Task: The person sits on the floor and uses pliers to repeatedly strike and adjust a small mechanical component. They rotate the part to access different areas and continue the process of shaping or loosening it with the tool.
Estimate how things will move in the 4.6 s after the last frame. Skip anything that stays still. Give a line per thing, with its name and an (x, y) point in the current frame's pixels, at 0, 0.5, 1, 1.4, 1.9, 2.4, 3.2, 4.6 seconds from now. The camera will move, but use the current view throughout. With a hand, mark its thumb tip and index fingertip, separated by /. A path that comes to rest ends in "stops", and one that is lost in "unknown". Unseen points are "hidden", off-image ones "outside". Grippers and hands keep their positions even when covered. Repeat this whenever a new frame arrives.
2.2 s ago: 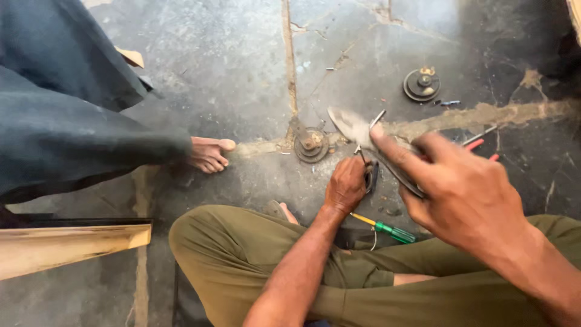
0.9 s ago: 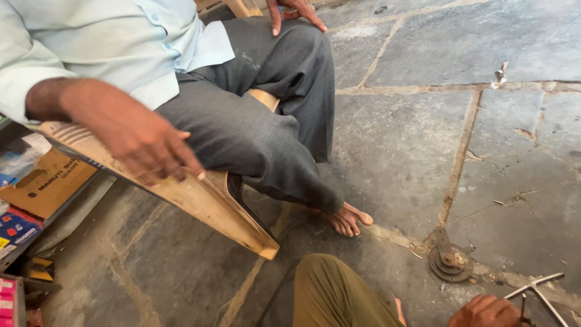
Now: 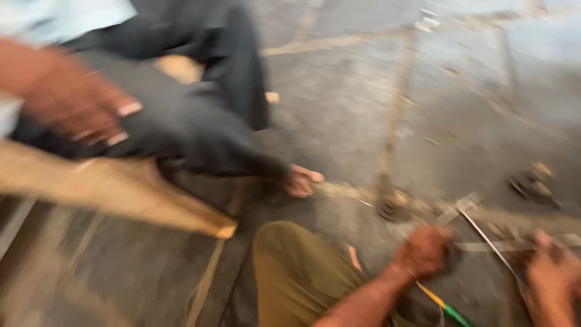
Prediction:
steel combination pliers with one red grip: hidden (532, 250) (505, 240) (496, 239) (502, 239) (523, 207) (464, 201) (505, 222)
thin metal spanner: (457, 239) (447, 239) (424, 209) (416, 210) (412, 207) (419, 204) (433, 217) (430, 216)
left hand: (444, 247)/(448, 241) (437, 236)/(444, 227) (430, 221)/(432, 217) (430, 221)/(433, 218) (426, 220)/(427, 216) (424, 223)/(429, 219) (428, 235)/(433, 227) (434, 232)/(434, 227)
right hand: (531, 231)/(524, 244) (449, 237)/(452, 224) (487, 277)/(516, 246) (490, 272)/(523, 251) (488, 260)/(518, 248) (495, 248)/(528, 219) (462, 241)/(454, 185) (495, 261)/(524, 214)

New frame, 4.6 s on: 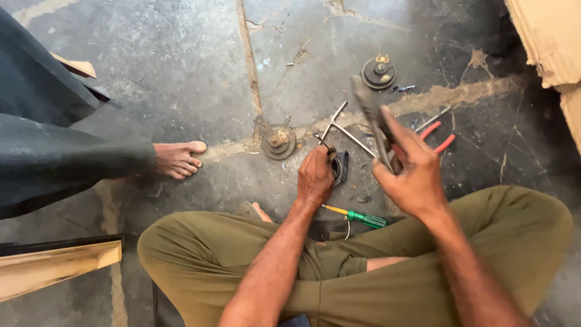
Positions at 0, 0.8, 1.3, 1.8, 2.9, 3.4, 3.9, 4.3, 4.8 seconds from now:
steel combination pliers with one red grip: (377, 125) (399, 145) (401, 143) (400, 141) (345, 148) (352, 129) (344, 150) (376, 135) (380, 134)
thin metal spanner: (322, 143) (374, 121) (315, 127) (323, 140) hidden (338, 148) hidden hidden hidden
left hand: (331, 156)/(329, 151) (345, 150)/(352, 142) (332, 149)/(334, 142) (340, 154)/(338, 150) (336, 158)/(337, 151) (334, 159)/(336, 153) (333, 159)/(335, 151) (347, 163)/(333, 146) (345, 169)/(317, 144)
right hand: (379, 164)/(389, 112) (388, 167)/(404, 142) (388, 163)/(404, 138) (388, 162)/(402, 137) (369, 189)/(354, 131) (377, 179)/(369, 126) (374, 186)/(359, 134) (373, 161)/(384, 125) (342, 137)/(337, 131)

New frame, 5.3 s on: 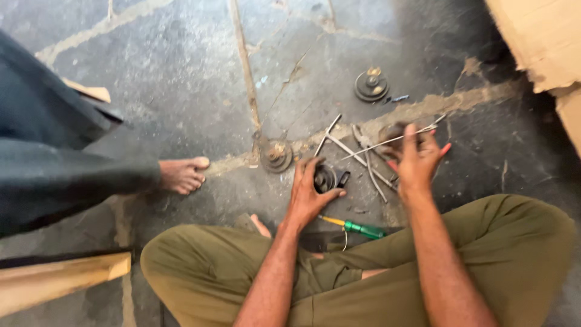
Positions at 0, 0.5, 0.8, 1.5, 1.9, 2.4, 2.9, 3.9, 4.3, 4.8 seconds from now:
steel combination pliers with one red grip: (369, 150) (369, 150) (369, 150) (370, 144) (377, 145) (394, 123) (341, 152) (333, 140) (337, 150) (347, 161)
thin metal spanner: (377, 145) (369, 162) (367, 161) (307, 161) (314, 157) (318, 153) (330, 152) (339, 160) (347, 162) hidden
left hand: (342, 193)/(321, 156) (325, 200)/(321, 159) (336, 191)/(318, 160) (327, 165)/(327, 160) (329, 165)/(328, 162) (334, 165)/(333, 159) (336, 169)/(334, 165) (339, 173)/(337, 170) (336, 175)/(341, 168) (334, 179)/(342, 167)
right hand: (408, 129)/(399, 128) (387, 146)/(379, 141) (356, 160)/(355, 150) (372, 186)/(382, 146) (383, 178)/(393, 153) (389, 159)/(391, 140) (373, 187)/(358, 145) (354, 181)/(324, 137) (360, 186)/(329, 137) (390, 203)/(363, 157)

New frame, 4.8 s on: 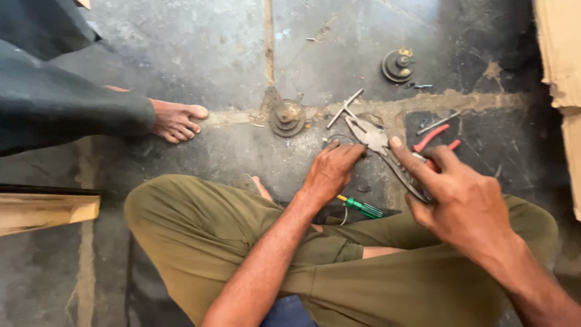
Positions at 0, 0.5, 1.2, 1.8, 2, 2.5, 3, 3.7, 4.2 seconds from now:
steel combination pliers with one red grip: (381, 147) (396, 136) (402, 133) (402, 133) (399, 134) (394, 135) (417, 139) (437, 130) (376, 141)
thin metal spanner: hidden hidden (403, 154) (367, 150) (355, 148) (345, 142) (363, 142) hidden hidden
left hand: (347, 163)/(359, 152) (353, 173)/(354, 141) (347, 178)/(351, 139) (354, 163)/(358, 152) (349, 158)/(356, 148) (352, 153)/(355, 145) stops
right hand: (411, 198)/(400, 146) (384, 160)/(408, 119) (442, 131)/(433, 135) (360, 154)/(361, 140) (378, 144)/(386, 112) (387, 171)/(404, 131) (407, 153)/(405, 131) (415, 164)/(425, 117) (398, 188)/(386, 132)

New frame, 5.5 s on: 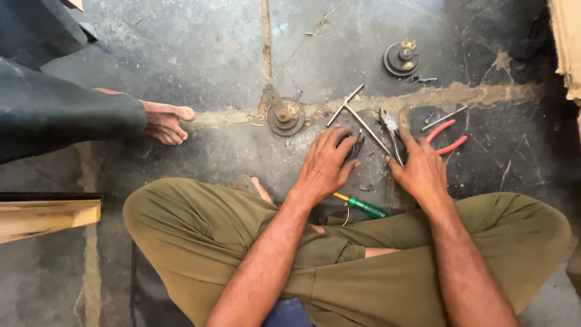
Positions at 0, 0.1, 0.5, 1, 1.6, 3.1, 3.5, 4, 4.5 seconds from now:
steel combination pliers with one red grip: (393, 136) (389, 136) (389, 136) (389, 136) (389, 136) (397, 129) (402, 124) (406, 137) (391, 155)
thin metal spanner: hidden hidden hidden (374, 153) hidden (333, 134) (335, 132) (345, 140) (355, 147)
black round horn component with bracket: (352, 148) (345, 153) (339, 150) (340, 153) (341, 151) (335, 151) stops
left hand: (351, 164)/(351, 142) (345, 170)/(347, 137) (336, 171)/(340, 135) (339, 172)/(343, 136) (348, 175)/(342, 135) (344, 146)/(342, 139) (344, 146)/(343, 139) (344, 155)/(350, 144) (341, 155)/(348, 149)
right hand: (386, 159)/(401, 117) (379, 151)/(397, 113) (372, 137)/(389, 138) (399, 154)/(409, 150) (427, 162)/(427, 150) (403, 145)/(393, 132) (408, 150)/(395, 127) (413, 182)/(429, 141) (394, 192)/(386, 147)

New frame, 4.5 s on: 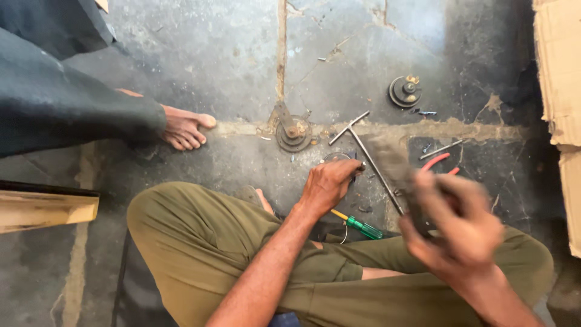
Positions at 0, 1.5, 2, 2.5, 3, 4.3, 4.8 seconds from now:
steel combination pliers with one red grip: (399, 174) (392, 162) stops
thin metal spanner: (361, 166) hidden (370, 176) (372, 181) (374, 181) hidden (376, 172)
black round horn component with bracket: (343, 164) (346, 170) (349, 172) (346, 171) (352, 175) (346, 170) (344, 169)
left hand: (347, 173)/(355, 168) (351, 187)/(359, 163) (350, 192)/(354, 160) (352, 192)/(348, 158) (354, 195)/(351, 152) (348, 185)/(339, 156) (352, 187)/(336, 151)
right hand: (402, 206)/(402, 163) (327, 220)/(317, 191) (401, 176)/(404, 173) (394, 193)/(399, 192) (400, 212)/(395, 192) (361, 191)/(373, 194) (414, 191)/(400, 176)

